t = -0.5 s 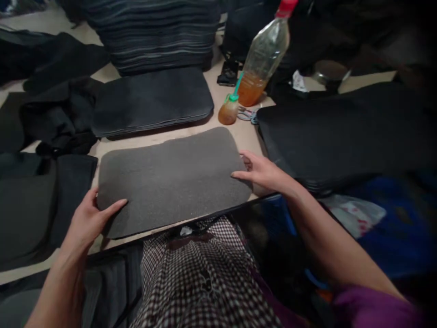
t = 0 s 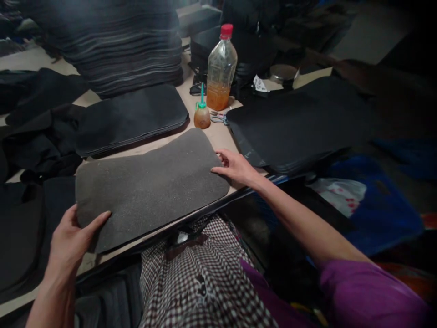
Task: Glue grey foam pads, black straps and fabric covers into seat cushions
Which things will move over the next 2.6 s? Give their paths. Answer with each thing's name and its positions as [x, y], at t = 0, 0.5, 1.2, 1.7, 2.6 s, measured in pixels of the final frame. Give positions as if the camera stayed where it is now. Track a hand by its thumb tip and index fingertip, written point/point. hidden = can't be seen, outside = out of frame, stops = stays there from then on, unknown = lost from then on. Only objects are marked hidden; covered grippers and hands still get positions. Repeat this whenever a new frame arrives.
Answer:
grey foam pad: [152, 190] [155, 188] [168, 186] [168, 186] [157, 189]
left hand: [110, 212]/[90, 202] [110, 212]/[92, 202] [109, 215]/[92, 202] [110, 218]/[95, 206] [129, 212]/[131, 194]
right hand: [213, 170]/[211, 153] [212, 172]/[209, 155] [211, 174]/[214, 159] [211, 174]/[213, 158] [184, 183]/[174, 176]

